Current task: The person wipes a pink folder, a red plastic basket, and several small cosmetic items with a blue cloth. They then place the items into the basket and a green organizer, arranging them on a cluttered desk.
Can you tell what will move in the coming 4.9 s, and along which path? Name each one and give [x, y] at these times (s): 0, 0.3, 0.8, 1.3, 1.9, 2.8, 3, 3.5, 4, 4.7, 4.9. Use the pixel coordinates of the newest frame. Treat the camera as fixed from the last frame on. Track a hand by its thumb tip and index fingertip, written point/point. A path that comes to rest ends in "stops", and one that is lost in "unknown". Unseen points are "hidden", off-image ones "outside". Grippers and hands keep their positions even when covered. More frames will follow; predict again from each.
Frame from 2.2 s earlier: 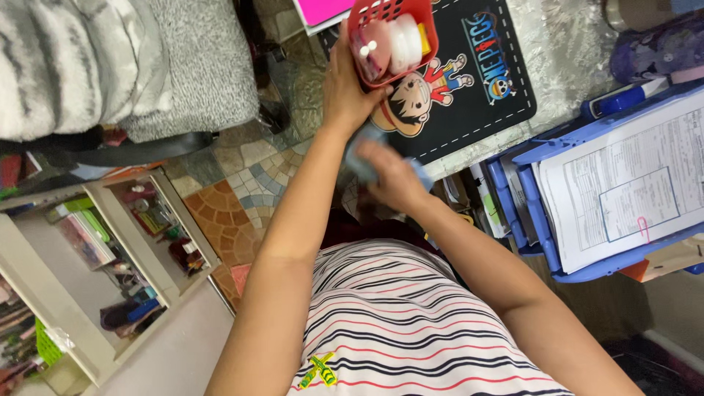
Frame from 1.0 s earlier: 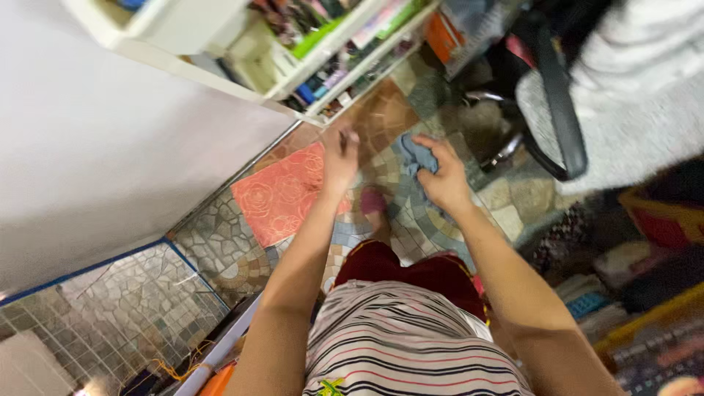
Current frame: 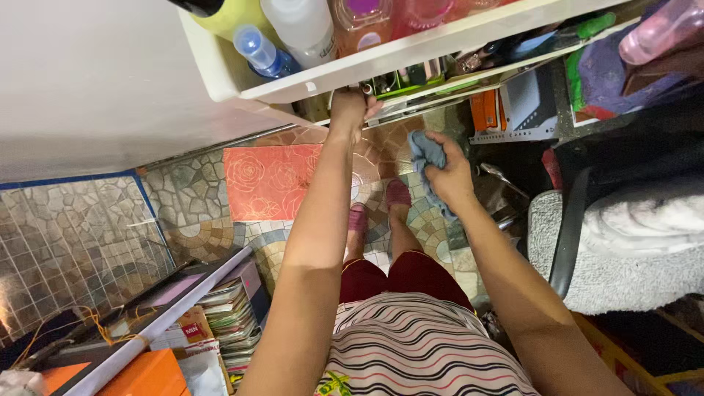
blue cloth: [427, 163] [428, 150] [424, 162] [442, 201] [459, 242] outside outside [625, 373] stops
green organizer: [405, 84] [396, 101] [391, 138] [411, 179] [447, 210] outside outside outside outside outside outside
bunch of makeup brushes: hidden [362, 107] [345, 131] [356, 173] [385, 178] [691, 351] outside outside outside outside outside
large pink brush with orange bristles: hidden hidden [367, 130] [378, 180] [402, 192] [684, 370] outside outside outside outside outside
left hand: [361, 91]/[365, 78] [355, 120]/[354, 103] [352, 159]/[354, 142] [359, 203]/[368, 177] [382, 199]/[392, 195] [650, 360]/[661, 353] outside outside outside outside outside
right hand: [432, 170]/[432, 137] [428, 159]/[436, 119] [424, 173]/[444, 122] [446, 225]/[462, 178] [469, 278]/[485, 229] outside outside outside outside outside outside

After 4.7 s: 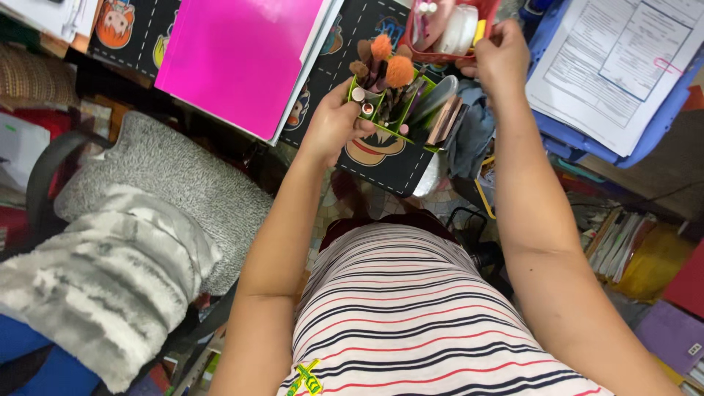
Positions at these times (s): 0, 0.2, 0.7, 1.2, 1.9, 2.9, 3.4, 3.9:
blue cloth: [473, 132] [473, 132] [476, 126] [450, 167] [487, 129] [462, 135] [451, 139] [451, 136]
bunch of makeup brushes: [377, 57] [378, 57] [386, 55] [385, 59] [385, 59] [387, 60] [371, 66] [388, 68]
large pink brush with orange bristles: [398, 75] [400, 76] [405, 73] [406, 75] [406, 75] [395, 69] [368, 75] [381, 79]
left hand: [359, 103]/[370, 80] [359, 105]/[359, 71] [371, 102]/[367, 69] [425, 161]/[409, 129] [375, 114]/[362, 90] [406, 88]/[382, 43] [399, 63]/[387, 55] [411, 76]/[394, 51]
right hand: [482, 39]/[485, 34] [475, 37]/[479, 28] [475, 140]/[482, 115] [486, 169]/[481, 154] [487, 151]/[530, 106] [466, 155]/[503, 109] [456, 156]/[489, 109] [455, 153]/[488, 107]

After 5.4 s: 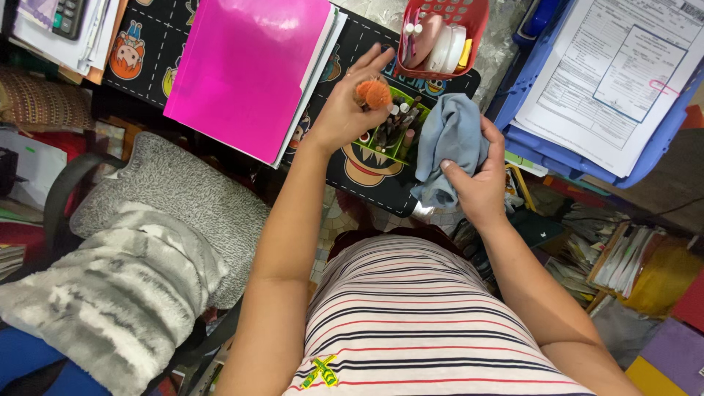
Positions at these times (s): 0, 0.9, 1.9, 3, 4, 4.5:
blue cloth: [449, 145] [405, 171] [375, 232] [353, 194] [339, 245] [339, 245]
bunch of makeup brushes: [370, 92] [312, 133] [321, 191] [323, 201] [334, 191] [337, 191]
large pink brush with orange bristles: [377, 97] [315, 135] [322, 182] [326, 178] [337, 208] [351, 194]
left hand: [388, 109]/[390, 75] [307, 110]/[309, 111] [306, 171]/[314, 164] [325, 183]/[311, 162] [326, 165]/[320, 151] [328, 162]/[322, 145]
right hand: [445, 164]/[476, 118] [419, 182]/[439, 148] [388, 222]/[399, 177] [371, 200]/[350, 181] [372, 215]/[363, 204] [388, 217]/[373, 199]

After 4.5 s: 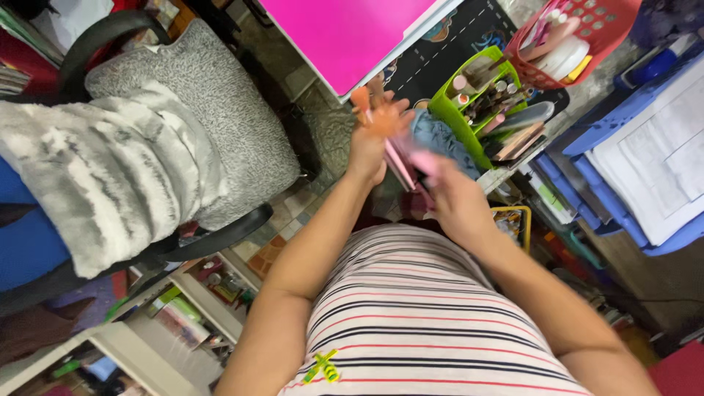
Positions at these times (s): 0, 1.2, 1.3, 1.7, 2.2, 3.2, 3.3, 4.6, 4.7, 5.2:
bunch of makeup brushes: [385, 143] [385, 150] [385, 149] [384, 148] [372, 129] [384, 144] [377, 127] outside [493, 5] outside
large pink brush with orange bristles: [407, 145] [409, 111] [411, 111] [406, 112] [377, 163] [419, 147] [411, 160] [554, 15] [541, 22] [526, 36]
left hand: [392, 109]/[389, 93] [394, 124]/[400, 102] [395, 125]/[398, 103] [392, 119]/[402, 99] [382, 112]/[383, 97] [389, 116]/[390, 99] [390, 114]/[392, 100] [528, 17]/[536, 3] [519, 19]/[522, 15] [501, 12]/outside
right hand: [432, 181]/[426, 159] [416, 155]/[420, 130] [412, 157]/[414, 126] [411, 155]/[416, 124] [411, 186]/[403, 176] [429, 188]/[422, 183] [425, 180]/[424, 182] [507, 43]/[499, 45] [504, 51]/[498, 53] [497, 53]/[514, 13]

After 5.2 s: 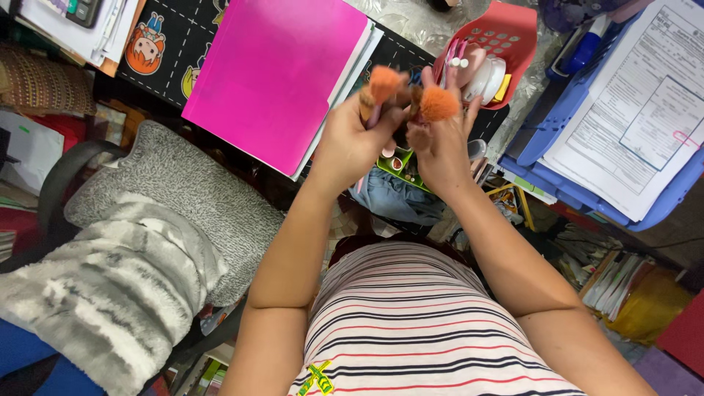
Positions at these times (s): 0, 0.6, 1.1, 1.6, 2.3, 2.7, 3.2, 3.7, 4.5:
bunch of makeup brushes: [381, 97] [382, 115] [396, 112] [407, 129] [350, 158] [356, 195] [363, 250] [438, 206] [389, 149]
large pink brush with orange bristles: [436, 108] [425, 96] [417, 99] [409, 102] stops
left hand: [400, 114]/[403, 88] [399, 135]/[405, 97] [418, 121]/[418, 78] [419, 140]/[434, 95] [359, 144]/[358, 115] [364, 191]/[363, 158] [311, 286]/[371, 195] [345, 280]/[385, 194] [424, 157]/[435, 150]
right hand: [416, 126]/[418, 90] [408, 128]/[409, 101] [421, 129]/[417, 92] [415, 133]/[416, 87] [387, 204]/[396, 178] [386, 224]/[379, 223] [400, 262]/[399, 253] [411, 249]/[399, 239] [432, 173]/[435, 144]

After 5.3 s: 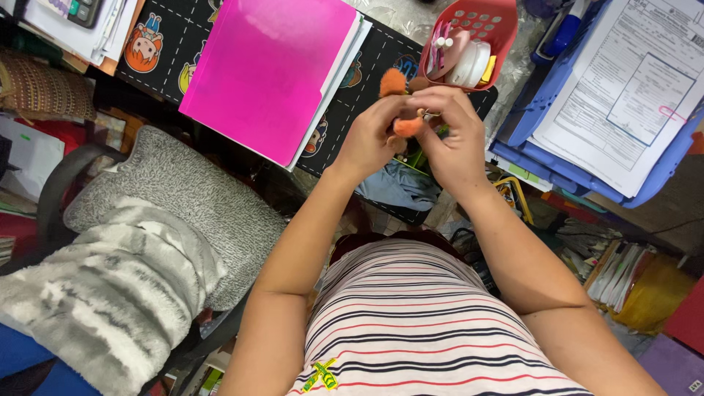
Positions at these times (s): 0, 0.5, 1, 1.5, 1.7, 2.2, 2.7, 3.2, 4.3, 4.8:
blue cloth: [398, 187] [398, 187] [398, 187] [398, 187] [398, 187] [411, 182] [456, 149] [460, 176] [487, 198] [469, 199]
green organizer: [414, 154] [414, 154] [414, 154] [414, 154] [414, 154] [414, 154] [433, 120] [437, 128] [439, 150] [433, 153]
bunch of makeup brushes: [405, 125] [400, 123] [403, 120] [411, 115] [413, 116] [414, 113] [412, 99] [411, 101] [428, 108] [422, 105]
large pink brush with orange bristles: [393, 85] [393, 85] [393, 85] [393, 85] [393, 85] [393, 85] [402, 76] [399, 77] [424, 79] [425, 77]
left hand: [411, 128]/[414, 98] [423, 127]/[395, 95] [418, 154]/[387, 43] [408, 113]/[405, 94] [400, 102]/[402, 95] [433, 121]/[393, 47] [431, 133]/[393, 66] [425, 122]/[396, 73] [429, 138]/[372, 90] [411, 155]/[387, 125]
right hand: [415, 121]/[415, 102] [417, 120]/[415, 105] [419, 122]/[421, 97] [412, 167]/[418, 152] [399, 180]/[399, 171] [374, 190]/[361, 172] [459, 192]/[456, 171] [466, 200]/[459, 180] [487, 198]/[494, 175] [462, 159]/[462, 145]

